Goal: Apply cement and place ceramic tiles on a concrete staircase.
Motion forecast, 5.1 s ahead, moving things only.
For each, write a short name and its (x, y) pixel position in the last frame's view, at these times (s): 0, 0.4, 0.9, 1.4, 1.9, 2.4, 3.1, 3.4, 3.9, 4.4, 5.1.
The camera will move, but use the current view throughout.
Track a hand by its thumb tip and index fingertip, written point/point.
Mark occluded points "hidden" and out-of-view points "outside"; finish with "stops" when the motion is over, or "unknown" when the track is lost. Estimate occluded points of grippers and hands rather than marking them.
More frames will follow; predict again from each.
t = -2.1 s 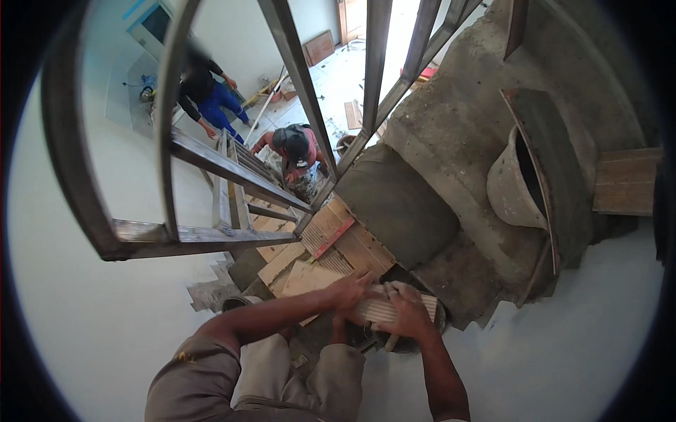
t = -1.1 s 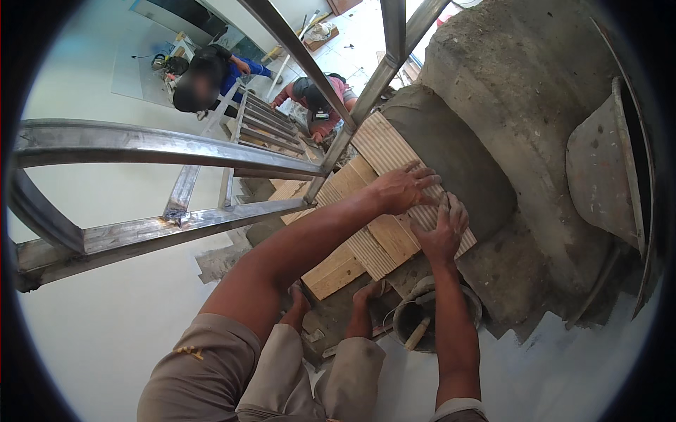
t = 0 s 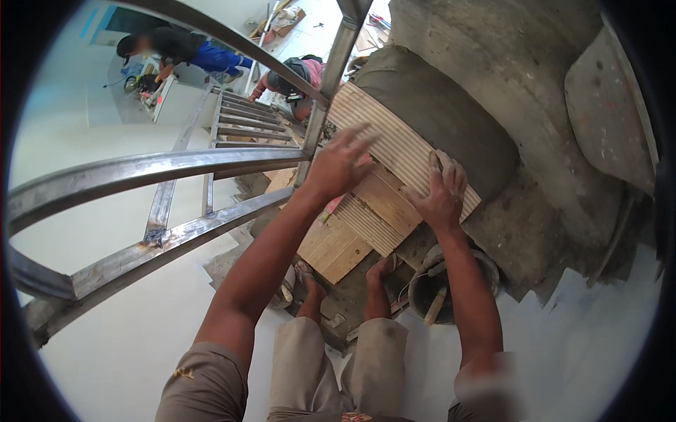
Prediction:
left hand: (372, 164)/(377, 135) (346, 137)/(312, 115) (344, 122)/(326, 123) (341, 123)/(321, 121) (343, 124)/(323, 122) (336, 124)/(312, 117) (339, 123)/(321, 118) stops
right hand: (409, 188)/(434, 153) (411, 188)/(434, 153) (409, 186)/(431, 152) (393, 180)/(408, 143) (389, 173)/(394, 141) (383, 174)/(390, 140) (393, 180)/(405, 144) (395, 177)/(408, 144) (397, 178)/(408, 145) (387, 170)/(400, 140) (356, 173)/(373, 121)

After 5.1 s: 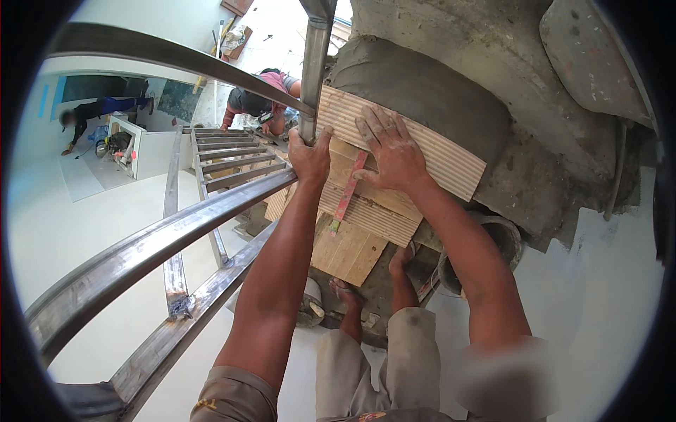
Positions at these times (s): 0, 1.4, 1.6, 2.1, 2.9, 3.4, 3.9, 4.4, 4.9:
left hand: (332, 128)/(309, 129) (331, 128)/(309, 129) (330, 128)/(308, 130) (331, 129)/(309, 130) (330, 128)/(310, 130) (327, 128)/(309, 131) (324, 128)/(308, 131) (326, 127)/(302, 127) (333, 127)/(295, 125)

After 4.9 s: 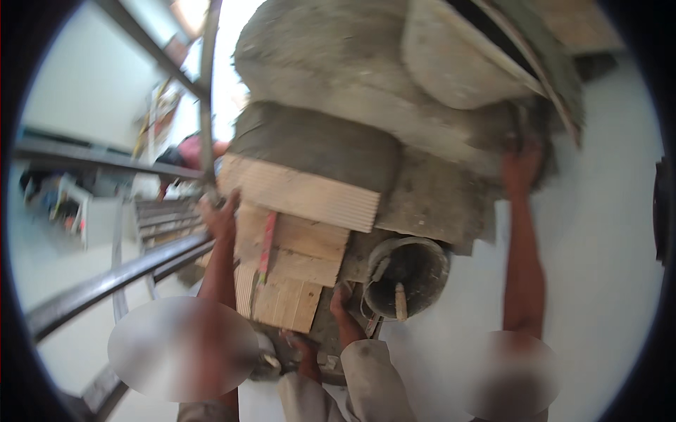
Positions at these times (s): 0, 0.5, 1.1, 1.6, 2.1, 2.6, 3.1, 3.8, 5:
ribbed beige ceramic tile: (300, 193) (291, 197) (288, 191) (284, 189) (282, 191) (280, 190) (278, 190) (278, 191) (294, 191)
cement-covered rubber mallet: (520, 132) (516, 207) (350, 231) (331, 219) (315, 212) (309, 212) (295, 211) (318, 227) (376, 250)
left hand: (238, 191)/(208, 193) (234, 194)/(211, 201) (240, 190)/(219, 199) stops
right hand: (509, 141)/(524, 134) (528, 188)/(525, 183) (331, 211)/(328, 202) (309, 200)/(305, 195) (300, 198)/(297, 190) (297, 202)/(295, 194) (290, 202)/(288, 196) (293, 216)/(286, 199) (356, 235)/(353, 229)

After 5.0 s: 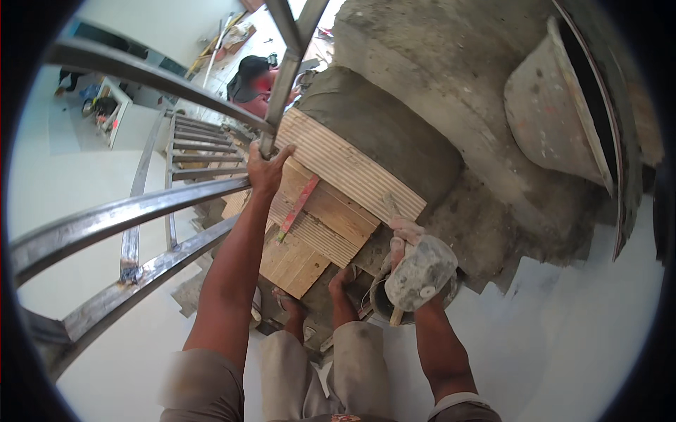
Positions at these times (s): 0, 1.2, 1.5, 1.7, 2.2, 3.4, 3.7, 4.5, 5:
cement-covered rubber mallet: (418, 268) (378, 244) (353, 214) (348, 217) (350, 230) (482, 222) stops
right hand: (400, 240)/(399, 233) (356, 209)/(353, 203) (339, 202)/(332, 199) (334, 203)/(326, 193) (333, 214)/(328, 203) (400, 232)/(409, 220) (400, 231)/(407, 222) (402, 231)/(407, 225) (401, 237)/(404, 230)

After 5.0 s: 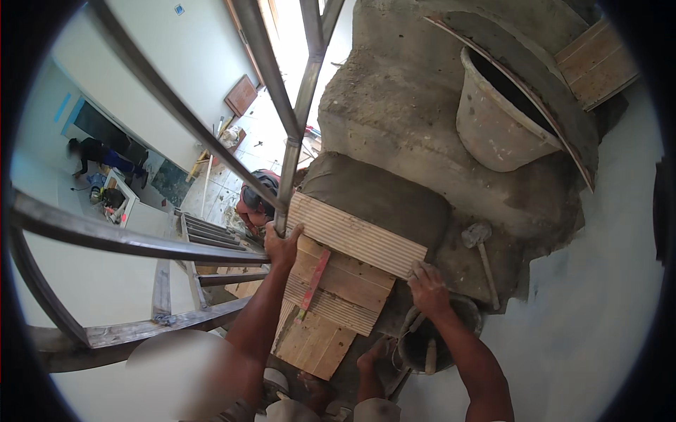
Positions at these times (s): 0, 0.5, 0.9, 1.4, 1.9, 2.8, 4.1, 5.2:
ribbed beige ceramic tile: (357, 234) (353, 236) (336, 243) (343, 243) (357, 240) (346, 238) (353, 239) (352, 239)
wooden-handled trowel: (432, 346) (432, 346) (434, 335) (429, 332) (444, 300) (331, 190) (359, 195) (335, 192)
left hand: (300, 226)/(279, 226) (292, 226)/(276, 225) (283, 229)/(261, 228) (291, 225)/(269, 220) (301, 229)/(277, 227) (306, 229)/(282, 229) stops
right hand: (412, 283)/(412, 276) (409, 285)/(408, 277) (430, 339)/(438, 336) (418, 348)/(427, 349) (437, 347)/(447, 328) (352, 215)/(353, 216) (381, 211)/(382, 197) (361, 194)/(370, 201)

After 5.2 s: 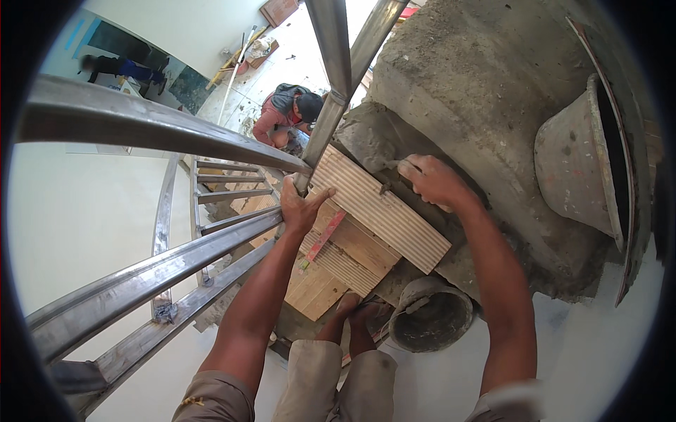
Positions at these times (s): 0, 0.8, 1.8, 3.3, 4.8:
wooden-handled trowel: (376, 155) (380, 152) (416, 160) (445, 207) (398, 170)
right hand: (406, 170)/(413, 176) (407, 166)/(412, 165) (434, 199)/(442, 184) (452, 251)/(461, 235) (396, 204)/(404, 205)

